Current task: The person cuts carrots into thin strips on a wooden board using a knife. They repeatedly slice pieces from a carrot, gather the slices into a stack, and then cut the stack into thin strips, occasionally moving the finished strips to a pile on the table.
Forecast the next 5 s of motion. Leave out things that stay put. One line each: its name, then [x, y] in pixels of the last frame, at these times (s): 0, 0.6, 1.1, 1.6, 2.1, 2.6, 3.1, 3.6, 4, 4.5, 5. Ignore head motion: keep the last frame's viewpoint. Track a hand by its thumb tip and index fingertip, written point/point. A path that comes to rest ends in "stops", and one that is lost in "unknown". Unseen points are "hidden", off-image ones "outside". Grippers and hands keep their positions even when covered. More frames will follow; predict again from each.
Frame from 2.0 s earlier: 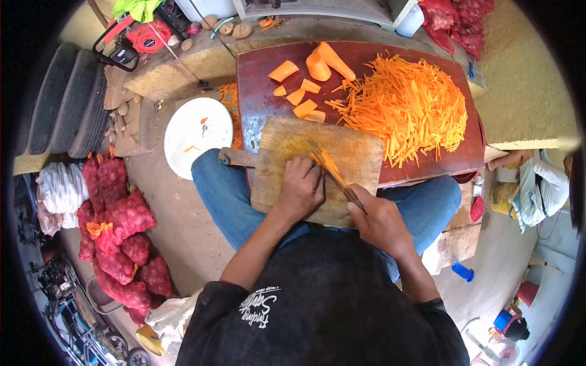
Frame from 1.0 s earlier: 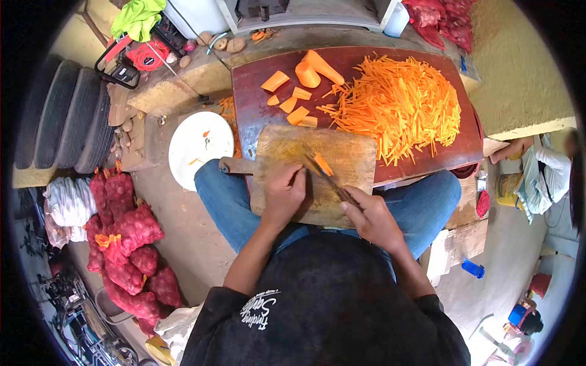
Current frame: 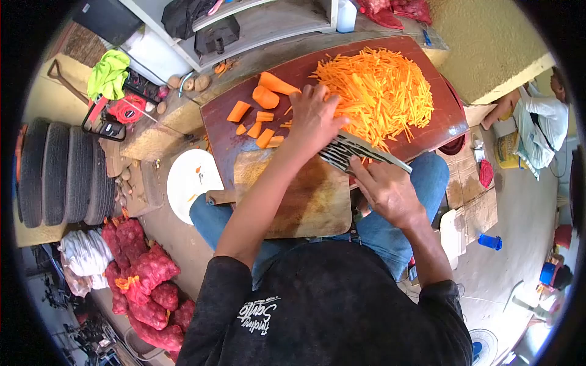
kitchen knife with patterned blade: [348, 154] [322, 197] [321, 197] [320, 196] [306, 186] [297, 193] [282, 185] [291, 193] [284, 190] [284, 196] [284, 198]
stack of carrot slices: [265, 138] [266, 135] [264, 133] [261, 139] [286, 185] [286, 185] [286, 185] [286, 185] [288, 185] [286, 185] [283, 185]
left hand: [346, 123]/[338, 101] [271, 141]/[266, 133] [267, 137]/[260, 124] [258, 140]/[258, 126] [288, 197]/[281, 186] [293, 198]/[291, 187] [287, 197]/[289, 185] [284, 198]/[284, 189] [283, 199]/[283, 189] [283, 200]/[282, 192] [281, 203]/[281, 196]
right hand: [362, 183]/[355, 159] [336, 224]/[332, 203] [334, 226]/[330, 204] [333, 226]/[330, 203] [322, 210]/[319, 195] [319, 222]/[315, 203] [301, 209]/[297, 191] [310, 219]/[304, 200] [302, 214]/[300, 195] [300, 217]/[298, 200] [300, 218]/[296, 200]

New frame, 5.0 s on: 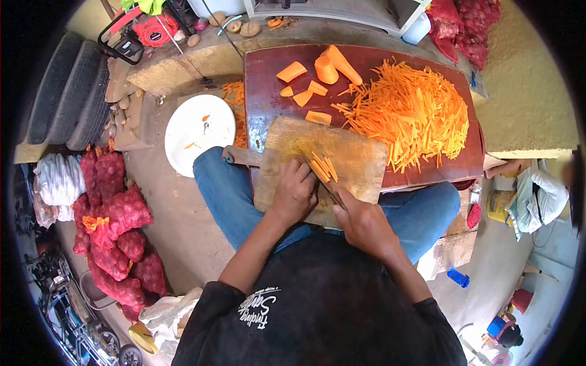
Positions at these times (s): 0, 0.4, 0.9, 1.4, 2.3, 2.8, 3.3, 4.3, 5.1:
kitchen knife with patterned blade: [324, 182] [324, 181] [327, 184] [401, 126] [379, 164] [358, 183] [349, 176] [344, 179] [347, 193]
stack of carrot slices: [319, 118] [319, 118] [319, 118] [319, 118] [321, 117] [321, 114] [331, 175] [330, 181] [330, 182]
left hand: [313, 184]/[317, 178] [312, 185]/[314, 179] [307, 171]/[306, 171] [318, 173]/[316, 172] [329, 117]/[319, 110] [330, 112]/[322, 105] [333, 185]/[328, 179] [333, 196]/[329, 178] [334, 196]/[334, 180]
right hand: [335, 208]/[336, 187] [334, 209]/[336, 188] [344, 206]/[339, 197] [407, 154]/[408, 143] [387, 189]/[383, 180] [365, 207]/[366, 191] [360, 201]/[355, 189] [352, 206]/[351, 189] [355, 225]/[360, 204]

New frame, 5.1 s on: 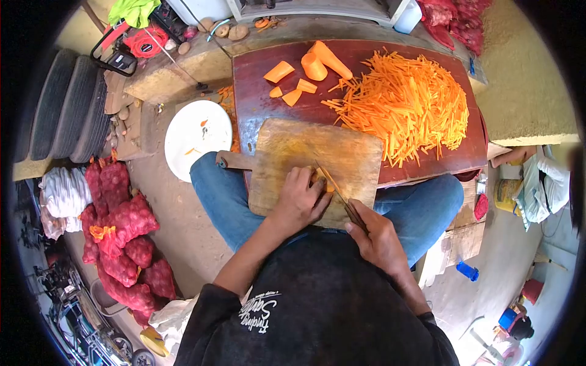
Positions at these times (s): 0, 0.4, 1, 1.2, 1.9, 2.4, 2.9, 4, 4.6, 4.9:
kitchen knife with patterned blade: [339, 192] [338, 194] [329, 185] [331, 190] [326, 190] [326, 196] [321, 189] [323, 196] [375, 126] [370, 154]
left hand: [327, 196]/[327, 179] [323, 196]/[327, 184] [322, 192]/[325, 181] [320, 193]/[325, 182] [312, 194]/[316, 185] [311, 193]/[312, 188] [311, 193]/[311, 188] [297, 182]/[294, 174] [310, 190]/[307, 180] [359, 161]/[361, 143]
right hand: [349, 225]/[353, 202] [353, 228]/[356, 208] [342, 211]/[343, 197] [345, 219]/[346, 204] [339, 217]/[342, 201] [336, 220]/[337, 204] [334, 213]/[334, 196] [343, 217]/[339, 206] [385, 161]/[391, 143] [371, 185]/[375, 164]

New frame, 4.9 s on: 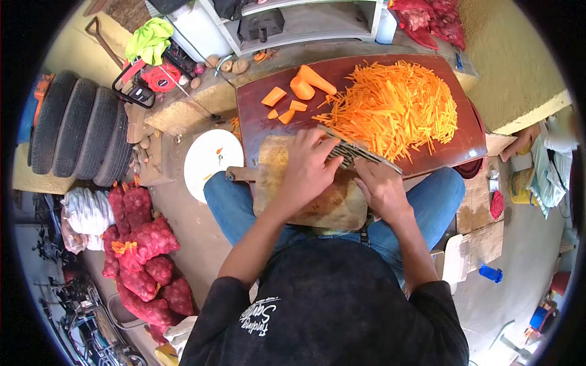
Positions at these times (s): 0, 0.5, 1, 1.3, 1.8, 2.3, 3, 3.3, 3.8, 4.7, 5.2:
kitchen knife with patterned blade: [353, 153] [350, 160] [345, 163] [343, 160] [343, 160] [324, 178] [308, 172] [321, 183] [307, 174] [311, 183] [306, 179]
short rectangular carrot piece: [299, 106] [299, 106] [299, 106] [299, 106] [297, 109] [303, 131] [313, 169] [313, 171] [311, 169] [311, 174] [312, 175]
left hand: [340, 159]/[338, 141] [329, 126]/[324, 112] [325, 132]/[323, 114] [296, 118]/[291, 102] [301, 113]/[295, 101] [317, 188]/[314, 177] [311, 191]/[314, 178] [310, 191]/[313, 177] [308, 193]/[311, 179] [304, 190]/[305, 180] [303, 191]/[304, 184]
right hand: [359, 182]/[357, 160] [360, 187]/[359, 166] [353, 188]/[351, 168] [353, 187]/[351, 167] [353, 187]/[351, 166] [346, 208]/[344, 184] [326, 200]/[323, 177] [340, 213]/[337, 189] [324, 203]/[320, 181] [327, 209]/[325, 186] [322, 202]/[320, 180]

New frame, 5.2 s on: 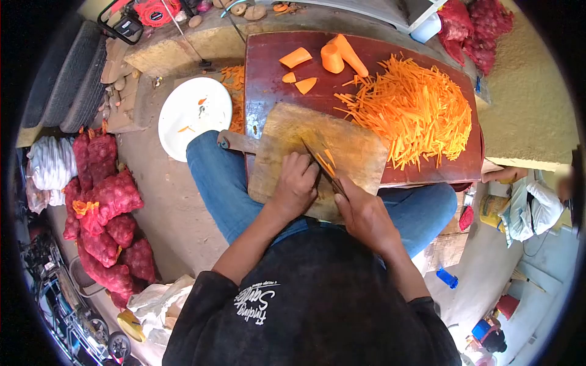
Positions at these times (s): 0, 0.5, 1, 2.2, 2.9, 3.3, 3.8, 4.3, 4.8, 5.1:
kitchen knife with patterned blade: [324, 169] [326, 171] [325, 171] [385, 137] [401, 153] [362, 156] [354, 167] [346, 177] [350, 149] [352, 148]
wooden cutting board: [318, 163] [318, 163] [318, 163] [318, 163] [318, 163] [318, 163] [310, 173] [313, 172] [314, 167] [311, 170]
left hand: [312, 178]/[316, 171] [311, 175]/[314, 171] [310, 175]/[314, 171] [321, 168]/[318, 163] [395, 108]/[399, 90] [310, 130]/[308, 120] [316, 127]/[312, 120] [315, 125]/[312, 120] [315, 120]/[310, 117] [301, 94]/[302, 79]
right hand: [338, 200]/[340, 175] [341, 205]/[340, 183] [342, 202]/[342, 180] [388, 168]/[396, 150] [397, 187]/[400, 165] [364, 189]/[366, 168] [356, 183]/[360, 164] stops

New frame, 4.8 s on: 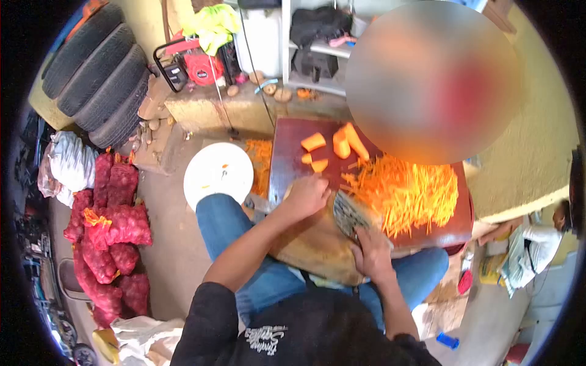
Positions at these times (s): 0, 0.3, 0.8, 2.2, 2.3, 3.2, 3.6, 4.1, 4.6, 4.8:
kitchen knife with patterned blade: [351, 218] [352, 218] [353, 217] [351, 216] [351, 216] [353, 218] [352, 216] [352, 216] [352, 216] [351, 204]
left hand: [325, 194]/[321, 192] [315, 173]/[317, 160] [321, 173]/[326, 161] [323, 179]/[323, 166] [323, 179]/[323, 168] [326, 182]/[326, 169] [324, 181]/[327, 169] [323, 182]/[323, 169] [323, 177]/[324, 166] [312, 160]/[314, 155]
right hand: [353, 246]/[358, 228] [353, 247]/[358, 228] [353, 247]/[357, 227] [358, 252]/[359, 231] [359, 252]/[359, 231] [358, 251]/[359, 227] [358, 252]/[359, 228] [357, 250]/[357, 228] [358, 250]/[358, 228] [363, 235]/[363, 216]

